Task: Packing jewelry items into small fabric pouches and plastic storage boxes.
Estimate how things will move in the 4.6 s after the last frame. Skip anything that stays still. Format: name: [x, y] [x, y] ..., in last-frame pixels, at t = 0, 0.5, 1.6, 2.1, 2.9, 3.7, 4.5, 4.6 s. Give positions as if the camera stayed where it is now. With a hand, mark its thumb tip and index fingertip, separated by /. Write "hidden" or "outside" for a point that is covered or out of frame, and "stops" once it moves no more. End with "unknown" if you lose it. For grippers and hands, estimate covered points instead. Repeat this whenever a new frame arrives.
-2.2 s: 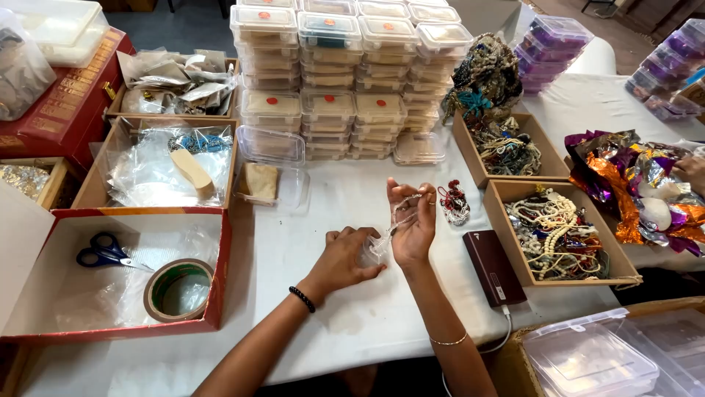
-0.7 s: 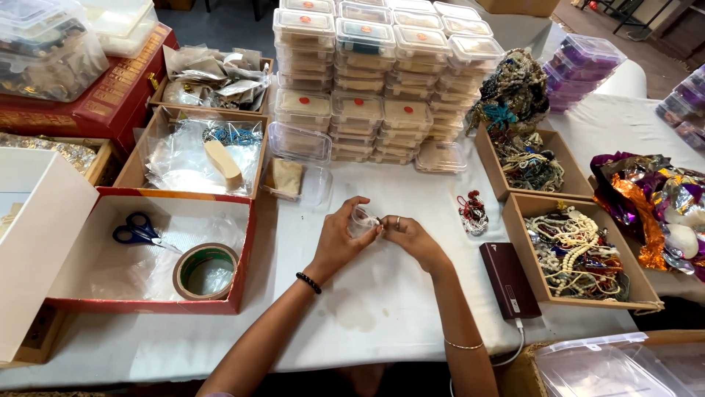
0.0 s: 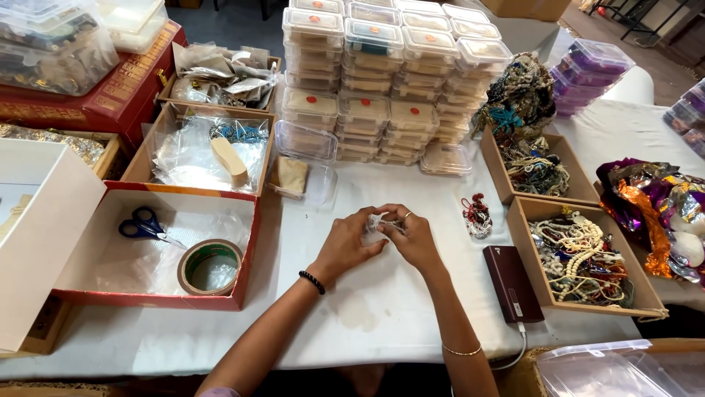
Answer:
left hand: [386, 242]/[377, 211] [383, 244]/[375, 212] [375, 237]/[369, 211] [376, 237]/[371, 210] [376, 239]/[374, 212] [382, 231]/[380, 223] [373, 218]/[377, 218] [368, 216]/[372, 213]
right hand: [380, 227]/[378, 214] [384, 234]/[381, 221] [373, 225]/[373, 212] [389, 230]/[374, 220] [398, 242]/[369, 226] [392, 217]/[396, 202] [382, 222]/[382, 219] [381, 223]/[380, 216]

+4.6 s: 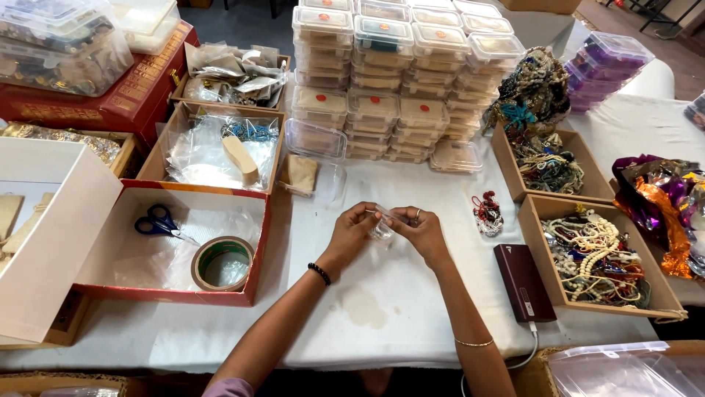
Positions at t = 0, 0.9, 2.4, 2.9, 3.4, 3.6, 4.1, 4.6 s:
small clear plastic bag: [382, 225] [378, 224] [412, 204] [410, 193] [418, 192] [422, 191] [414, 197] [413, 196]
bunch of beige fabric pouches: [15, 223] [15, 223] outside outside outside outside [17, 225] [17, 225]
left hand: [377, 214]/[381, 211] [366, 202]/[380, 209] [6, 235]/outside outside outside outside [6, 203]/outside outside
right hand: [389, 222]/[389, 214] [390, 220]/[391, 214] [418, 213]/[416, 197] [420, 199]/[417, 187] [426, 197]/[426, 185] [429, 197]/[430, 185] [423, 201]/[421, 187] [425, 197]/[419, 192]

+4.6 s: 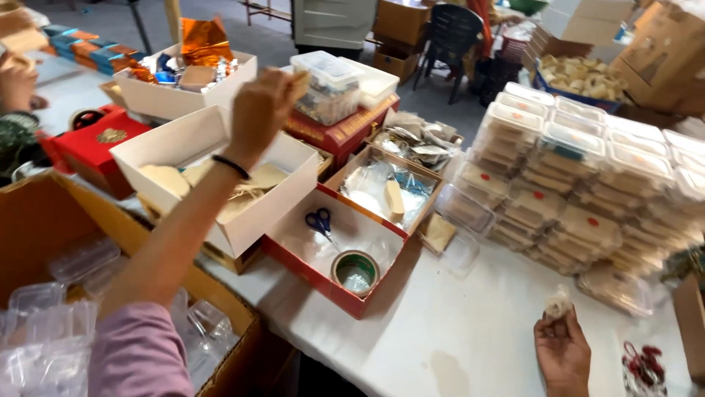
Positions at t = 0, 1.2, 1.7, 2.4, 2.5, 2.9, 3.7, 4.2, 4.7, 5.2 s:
small clear plastic bag: [557, 303] [511, 327] hidden hidden hidden hidden hidden hidden hidden hidden
beige drawstring pouch: [297, 84] [489, 290] [483, 297] [505, 323] [507, 318] [504, 320] [518, 310] [496, 304] [493, 309] [491, 310]
left hand: [295, 85]/[288, 83] [495, 314]/[490, 310] [498, 325]/[496, 318] [512, 344]/[521, 306] [501, 324]/[505, 302] [492, 290]/[498, 297] [503, 311]/[509, 311] [473, 285]/[479, 284] [481, 319]/[485, 316] [486, 313]/[492, 310]
right hand: [572, 312]/[567, 303] [524, 321]/[527, 319] [511, 320]/[510, 316] [515, 325]/[514, 319] [519, 320]/[516, 318] [520, 317]/[519, 315] [539, 316]/[538, 313] [528, 333]/[515, 313] [532, 334]/[530, 327] [485, 315]/[501, 300]

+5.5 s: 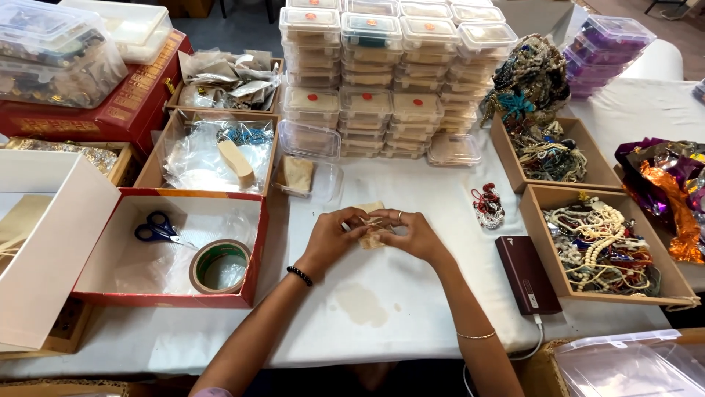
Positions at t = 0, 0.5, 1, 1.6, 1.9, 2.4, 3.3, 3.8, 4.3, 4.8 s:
beige drawstring pouch: [371, 224] [370, 224] [368, 225] [370, 225] [364, 221] [358, 221] [363, 222] [399, 210] [397, 217] [392, 221]
clear plastic box with hinged lid: [310, 176] [310, 176] [310, 176] [310, 176] [310, 176] [310, 176] [310, 176] [353, 202] [373, 225] [375, 230]
folded beige fabric pouch: [297, 174] [297, 174] [297, 174] [297, 174] [297, 174] [297, 174] [297, 174] [340, 198] [354, 213] [362, 229]
left hand: [368, 228]/[367, 219] [361, 233]/[367, 226] [358, 238]/[364, 232] [362, 255]/[363, 244] [359, 232]/[360, 228] [344, 219]/[339, 215] [354, 216]/[351, 201] [363, 236]/[362, 232] [372, 237]/[368, 218] [357, 229]/[363, 213]
right hand: [379, 235]/[372, 213] [376, 233]/[376, 226] [383, 233]/[383, 229] [394, 237]/[381, 232] [393, 249]/[382, 232] [369, 218]/[373, 212] [378, 223]/[379, 214] [415, 194]/[410, 186] [415, 198]/[412, 181] [405, 200]/[405, 193]

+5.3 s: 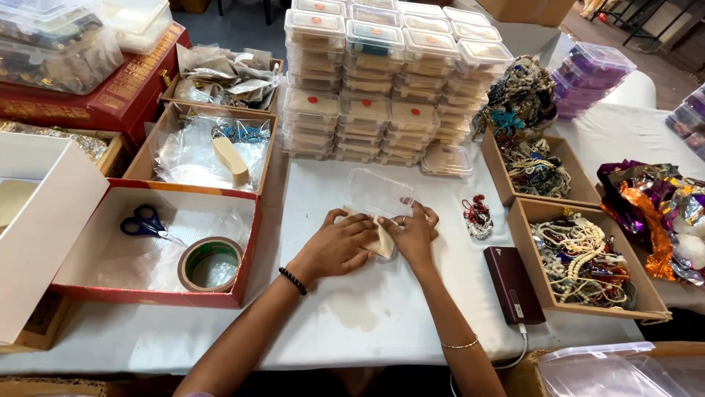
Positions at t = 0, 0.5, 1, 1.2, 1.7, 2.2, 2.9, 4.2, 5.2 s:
left hand: [367, 251]/[374, 235] [374, 256]/[375, 245] [319, 193]/[332, 193] [336, 205]/[346, 197] [345, 241]/[338, 215] [340, 247]/[340, 239] [352, 266]/[344, 218] [337, 256]/[352, 220] [338, 255]/[350, 221]
right hand: [379, 222]/[389, 227] [391, 213]/[416, 199] [417, 206]/[388, 222] [386, 226]/[373, 237] [422, 207]/[393, 198] [421, 205]/[387, 200] [417, 208]/[381, 211] [378, 270]/[372, 240] [370, 272]/[372, 234]

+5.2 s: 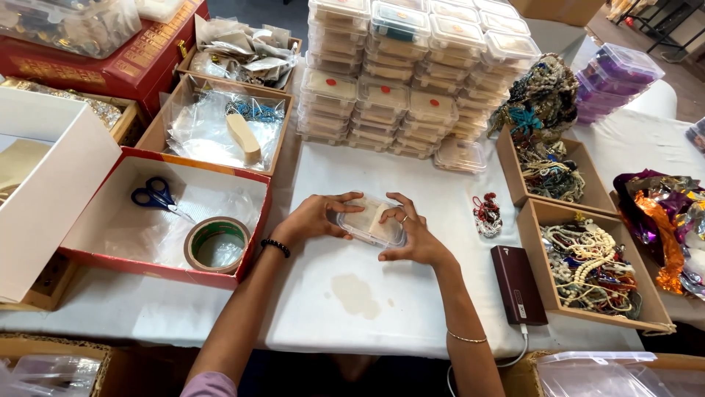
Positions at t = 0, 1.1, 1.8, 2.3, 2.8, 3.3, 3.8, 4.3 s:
clear plastic box with hinged lid: [371, 222] [469, 158] [475, 146] stops
dark cord necklace with beads: hidden hidden hidden [573, 234] [566, 218] [621, 184] [450, 223] [431, 250]
left hand: [348, 243]/[363, 210] [363, 229]/[366, 192] [363, 227]/[364, 203] [360, 229]/[362, 206] [360, 228]/[361, 206] [365, 224]/[366, 206] [380, 236]/[378, 194] [396, 240]/[396, 228]
right hand: [379, 263]/[383, 225] [469, 183]/[483, 158] [494, 172]/[492, 133] [559, 233]/[577, 237] [561, 208]/[562, 212] [631, 123]/[627, 136] [370, 203]/[373, 204] [527, 250]/[495, 215]

